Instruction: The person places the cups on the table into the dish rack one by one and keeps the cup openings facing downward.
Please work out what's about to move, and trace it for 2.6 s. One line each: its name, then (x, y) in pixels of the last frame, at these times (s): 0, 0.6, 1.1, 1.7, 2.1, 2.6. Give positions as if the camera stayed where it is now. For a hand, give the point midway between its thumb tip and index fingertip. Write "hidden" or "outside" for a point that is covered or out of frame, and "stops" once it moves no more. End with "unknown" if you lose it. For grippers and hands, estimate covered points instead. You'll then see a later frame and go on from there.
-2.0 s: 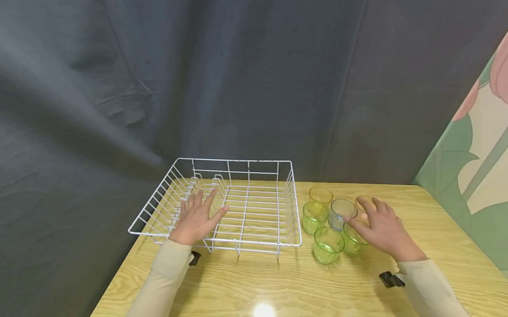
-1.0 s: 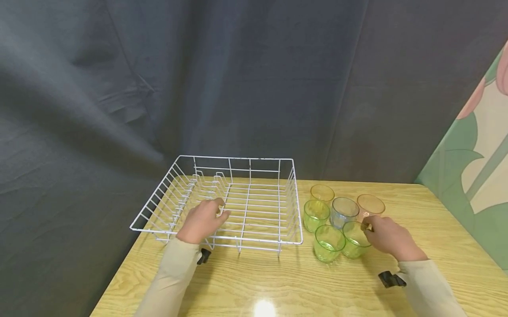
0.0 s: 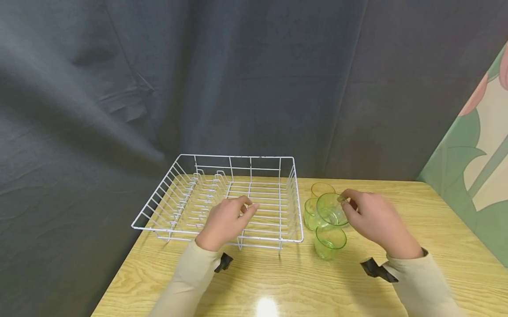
green transparent cup: (334, 210) (292, 215) (275, 216) (264, 214) (261, 210) (243, 180)
left hand: (262, 207) (272, 213) (268, 210) (265, 204) (265, 201) (248, 175)
right hand: (348, 201) (306, 206) (291, 207) (280, 219) (280, 220) (286, 219)

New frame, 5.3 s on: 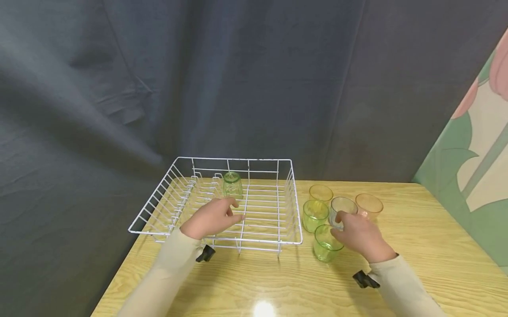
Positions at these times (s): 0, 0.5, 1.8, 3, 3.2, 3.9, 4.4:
green transparent cup: (326, 244) (328, 243) (329, 234) (293, 220) (285, 221) (273, 221) (265, 210)
left hand: (247, 212) (244, 216) (250, 218) (274, 214) (275, 216) (269, 214) (267, 206)
right hand: (341, 227) (339, 232) (338, 223) (306, 209) (299, 211) (286, 215) (286, 215)

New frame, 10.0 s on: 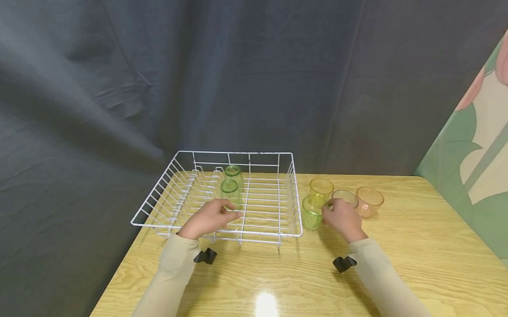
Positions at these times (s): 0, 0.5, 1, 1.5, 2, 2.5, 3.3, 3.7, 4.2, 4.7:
green transparent cup: (313, 212) (316, 205) (318, 193) (306, 194) (283, 209) (277, 211) (272, 207) (267, 205) (240, 204) (227, 209)
left hand: (246, 212) (246, 212) (250, 204) (262, 207) (272, 208) (271, 206) (275, 204) (267, 198) (245, 201) (232, 212)
right hand: (331, 205) (335, 200) (336, 191) (324, 190) (300, 202) (293, 205) (290, 211) (293, 211) (297, 210) (298, 211)

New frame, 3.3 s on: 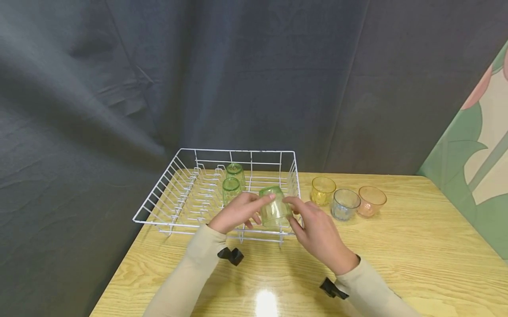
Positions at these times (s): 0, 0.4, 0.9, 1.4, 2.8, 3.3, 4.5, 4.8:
green transparent cup: (274, 206) (269, 204) (242, 202) (229, 206) (227, 212) (231, 217) stops
left hand: (276, 203) (268, 197) (247, 199) (233, 210) (229, 212) (233, 190) (239, 201) (243, 203)
right hand: (292, 210) (294, 210) (299, 209) (300, 210) (324, 198) (348, 199) (357, 210) (358, 210)

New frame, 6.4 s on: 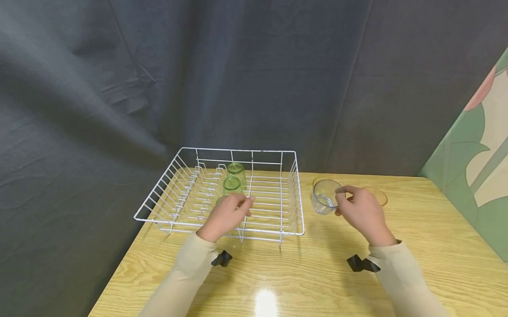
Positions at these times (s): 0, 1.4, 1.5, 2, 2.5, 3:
blue-gray transparent cup: (326, 196) (283, 209) (282, 208) (275, 202) (273, 181) (267, 174)
left hand: (259, 204) (277, 204) (277, 203) (281, 196) (277, 177) (275, 173)
right hand: (344, 193) (298, 203) (296, 204) (290, 207) (296, 209) (300, 214)

